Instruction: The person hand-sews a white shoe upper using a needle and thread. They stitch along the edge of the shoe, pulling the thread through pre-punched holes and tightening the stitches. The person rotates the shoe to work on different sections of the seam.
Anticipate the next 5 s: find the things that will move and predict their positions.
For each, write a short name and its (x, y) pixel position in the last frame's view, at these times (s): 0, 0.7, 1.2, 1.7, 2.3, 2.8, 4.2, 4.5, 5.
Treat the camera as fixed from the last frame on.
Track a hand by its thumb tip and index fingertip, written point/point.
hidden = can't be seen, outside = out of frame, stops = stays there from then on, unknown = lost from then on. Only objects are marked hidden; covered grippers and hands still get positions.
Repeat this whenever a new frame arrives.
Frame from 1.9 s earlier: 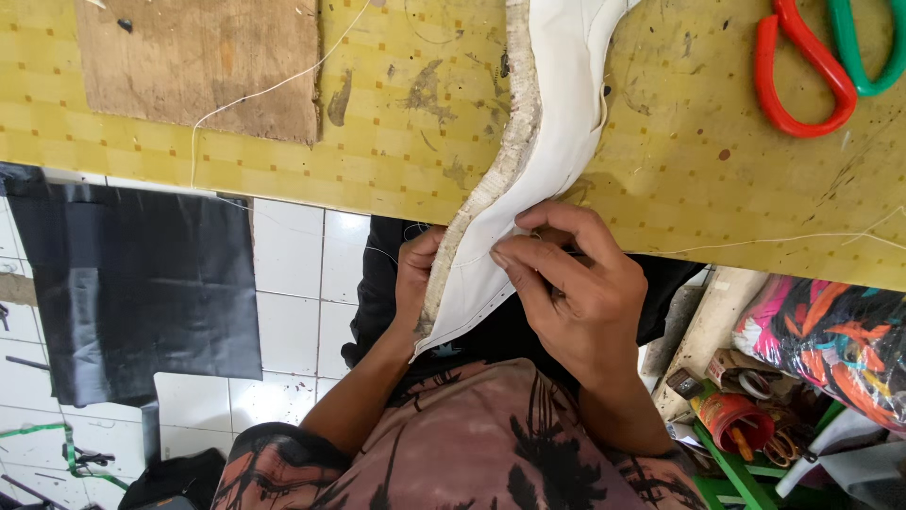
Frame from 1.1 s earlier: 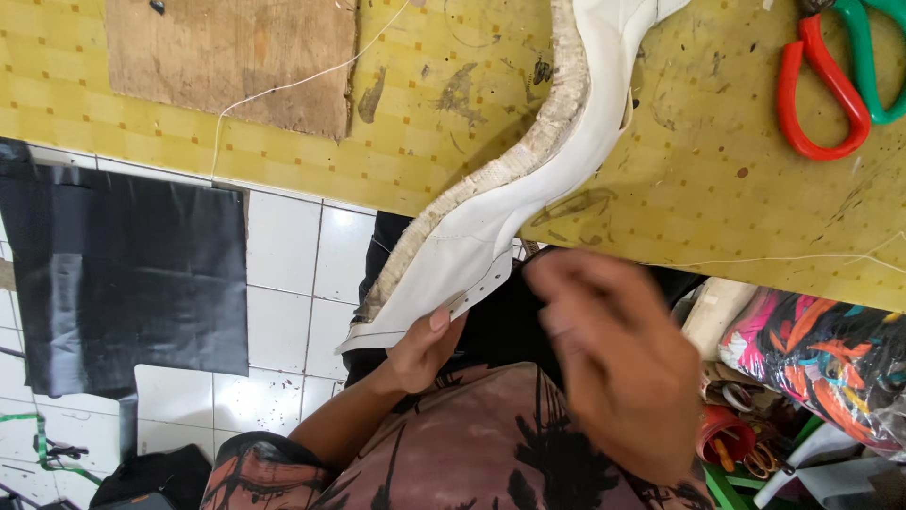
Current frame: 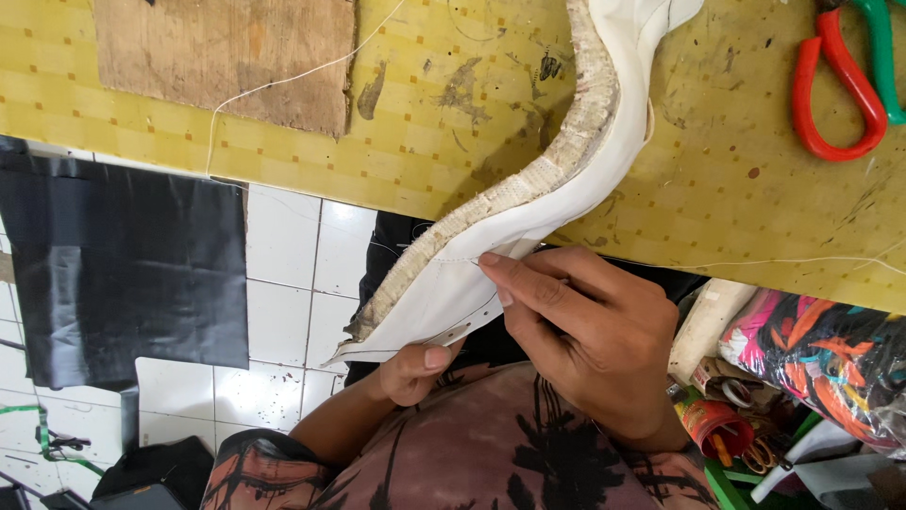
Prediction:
white shoe upper: (559, 187) (561, 188) (569, 191) (580, 190) (628, 195) (625, 188) (616, 158) (612, 157) (609, 145)
white sewing thread: (786, 261) (786, 261) (786, 261) (786, 261) (786, 261) (786, 261) (879, 286) (872, 282) (885, 283)
left hand: (443, 363)/(453, 331) (449, 355)/(487, 300) (451, 358)/(490, 306) (464, 358)/(491, 312) (511, 370)/(516, 292) (488, 440)/(507, 292) (491, 275)/(497, 272) (492, 278)/(495, 273) (511, 296)/(486, 293)
right hand: (516, 281)/(489, 264) (519, 284)/(491, 265) (528, 288)/(495, 271) (529, 292)/(498, 275) (552, 291)/(526, 282) (541, 279)/(531, 279) (539, 290)/(539, 286) (541, 282)/(552, 303) (545, 300)/(536, 292)

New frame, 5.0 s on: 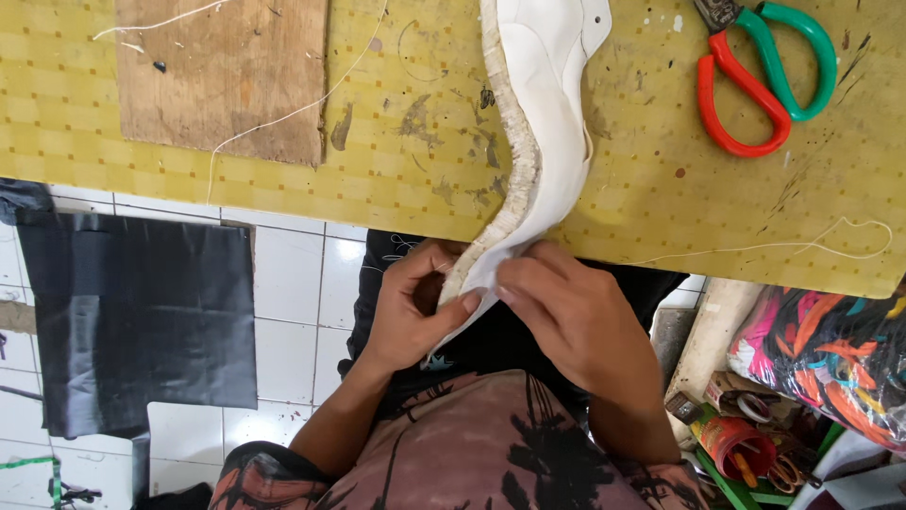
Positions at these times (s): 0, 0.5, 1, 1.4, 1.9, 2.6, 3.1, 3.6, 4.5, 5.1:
white shoe upper: (549, 159) (548, 158) (558, 159) (532, 162) (529, 163) (504, 166) (502, 169) (502, 168) (511, 166) (517, 163)
white sewing thread: (757, 245) (754, 248) (758, 247) (550, 261) (725, 216) (712, 220) (710, 218) (712, 217) (760, 197) (710, 207)
left hand: (481, 297)/(459, 296) (484, 290)/(460, 282) (481, 296)/(463, 287) (460, 290)/(434, 278) (462, 295)/(419, 309) (447, 282)/(450, 268) (464, 279)/(464, 270) (467, 280)/(470, 270) (457, 293)/(466, 274) (455, 295)/(470, 279)
right hand: (506, 295)/(499, 289) (508, 306)/(505, 305) (512, 323)/(501, 298) (544, 315)/(559, 271) (534, 293)/(532, 269) (507, 258)/(501, 266) (509, 257)/(502, 269) (507, 258)/(497, 269) (633, 217)/(637, 206) (539, 280)/(520, 243)

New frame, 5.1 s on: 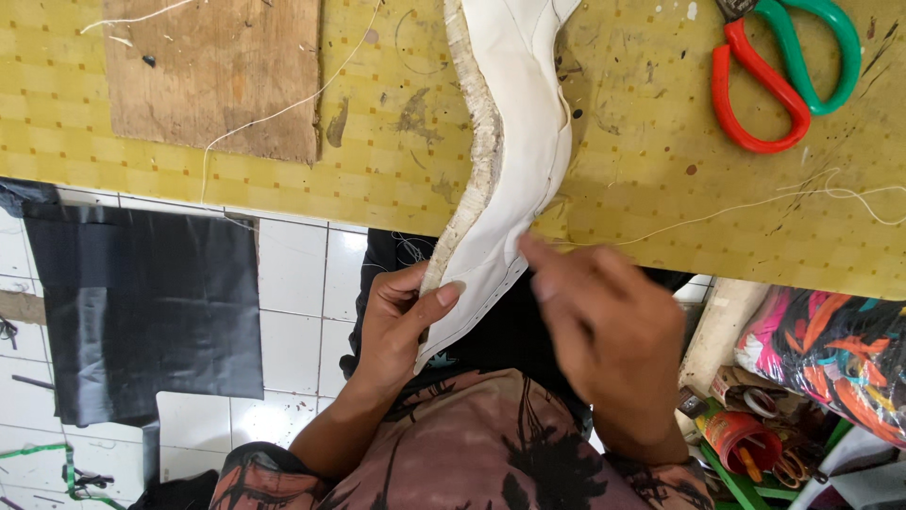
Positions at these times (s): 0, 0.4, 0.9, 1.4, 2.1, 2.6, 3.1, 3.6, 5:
white shoe upper: (521, 159) (526, 161) (526, 161) (530, 163) (549, 156) (548, 149) (554, 151) (556, 152) (526, 147)
white sewing thread: (729, 210) (729, 210) (729, 210) (729, 210) (729, 210) (729, 210) (736, 213) (746, 217) (738, 218)
left hand: (457, 296)/(472, 279) (459, 304)/(475, 287) (459, 308)/(475, 291) (461, 308)/(477, 287) (476, 310)/(488, 304) (482, 304)/(493, 287) (440, 271)/(482, 257) (443, 277)/(449, 292) (477, 294)/(472, 280)
right hand: (543, 283)/(523, 245) (513, 299)/(491, 279) (518, 295)/(492, 279) (520, 296)/(494, 280) (521, 288)/(499, 276) (508, 283)/(497, 277) (519, 293)/(509, 288) (517, 299)/(509, 292) (537, 296)/(528, 316)

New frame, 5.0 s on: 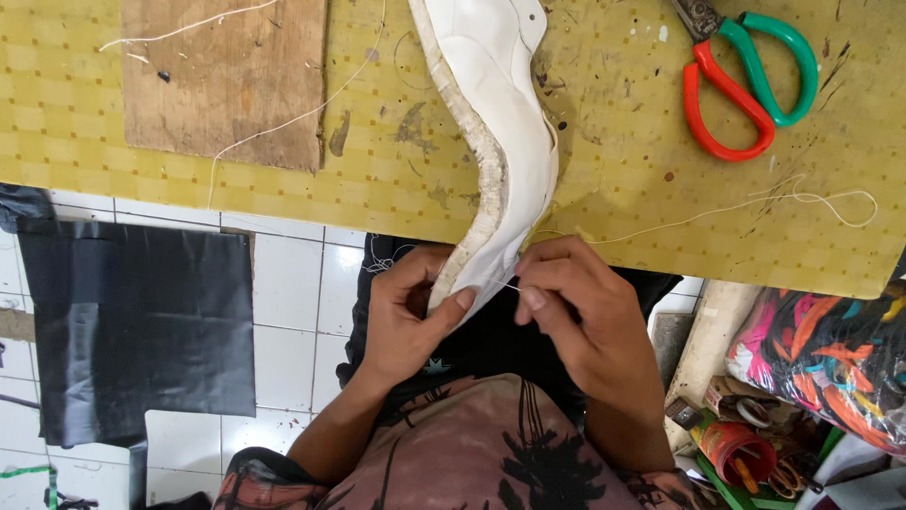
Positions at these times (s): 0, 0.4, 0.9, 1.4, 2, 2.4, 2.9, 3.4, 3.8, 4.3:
white shoe upper: (517, 156) (509, 160) (514, 151) (492, 160) (488, 162) (486, 166) (486, 169) (484, 172) (484, 170) (493, 168)
wooden-handled stitching needle: hidden (565, 295) hidden hidden hidden hidden hidden hidden hidden (628, 263)
white sewing thread: (708, 213) (708, 214) (711, 211) (667, 208) (708, 205) (702, 209) (701, 209) (698, 210) (701, 209) (729, 194)
left hand: (472, 294)/(468, 281) (471, 293)/(456, 287) (465, 293)/(449, 280) (447, 286)/(410, 281) (435, 275)/(424, 304) (386, 258)/(402, 270) (454, 274)/(454, 259) (458, 277)/(460, 262) (457, 276)/(462, 266) (460, 295)/(462, 275)
right hand: (529, 292)/(521, 312) (527, 294)/(515, 301) (505, 316)/(488, 293) (767, 242)/(778, 173) (484, 268)/(484, 256) (492, 254)/(486, 256) (493, 249)/(491, 256) (493, 249)/(488, 258) (493, 252)/(487, 258) (585, 219)/(591, 220)

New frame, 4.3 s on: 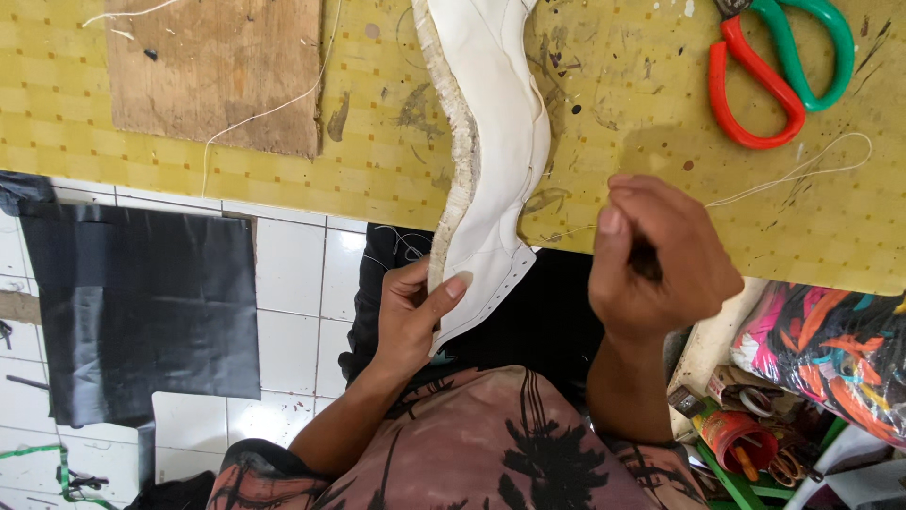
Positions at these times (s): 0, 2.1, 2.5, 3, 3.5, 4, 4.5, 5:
white shoe upper: (501, 156) (447, 260) (463, 219) (499, 171) (527, 160) (518, 132) (548, 363) (581, 190)
wooden-handled stitching needle: (644, 261) hidden (567, 344) (629, 330) (593, 283) (709, 365) hidden hidden
white sewing thread: (757, 188) hidden (367, 204) (411, 273) (425, 277) (400, 273) (416, 280) (370, 280)
left hand: (465, 288)/(466, 268) (433, 320)/(450, 329) (463, 278)/(477, 247) (545, 262)/(465, 304) (552, 262)/(496, 307) (543, 229)/(464, 262) (545, 367)/(554, 355) (573, 277)/(541, 299)
right hand: (599, 213)/(605, 214) (504, 325)/(486, 311) (510, 381)/(522, 365) (591, 305)/(602, 317) (566, 252)/(557, 255) (677, 362)/(673, 368) (571, 265)/(555, 260) (565, 269)/(558, 263)

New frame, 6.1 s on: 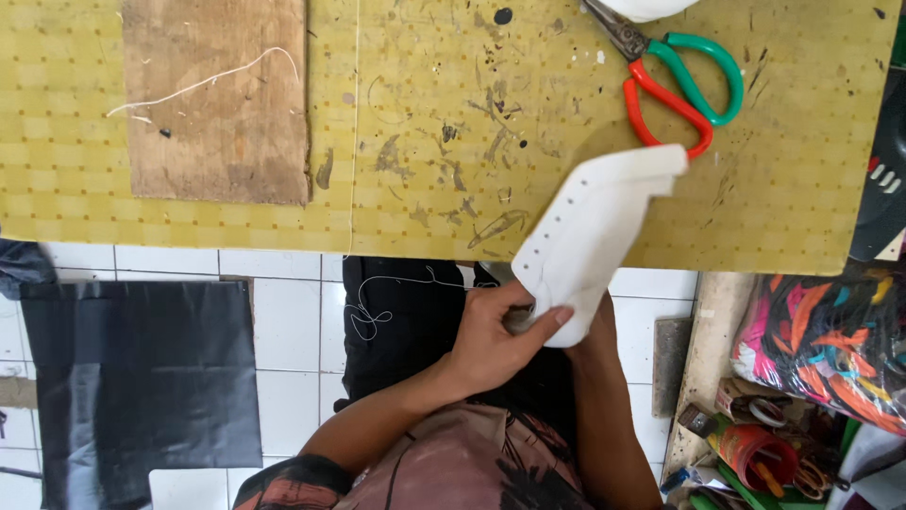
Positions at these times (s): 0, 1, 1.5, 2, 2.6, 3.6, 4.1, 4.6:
white shoe upper: (583, 244) (659, 383) (571, 340) (577, 249) (566, 211) (568, 209) (561, 204) (548, 204)
wooden-handled stitching needle: hidden hidden hidden hidden (694, 325) hidden hidden (616, 320)
white sewing thread: (375, 297) (427, 284) (393, 287) (382, 302) (396, 296) (435, 287) (433, 288) (418, 289)
left hand: (560, 312)/(543, 329) (595, 360)/(610, 349) (561, 360)/(570, 345) (556, 314)/(553, 319) (565, 284)/(546, 302) (591, 303)/(588, 291) (585, 303)/(581, 290) (566, 292)/(563, 291)
right hand: (576, 290)/(581, 279) (546, 335)/(536, 310) (561, 272)/(585, 257) (571, 268)/(580, 256) (685, 334)/(685, 317) (617, 327)/(612, 299) (616, 321)/(610, 297) (591, 306)/(609, 281)

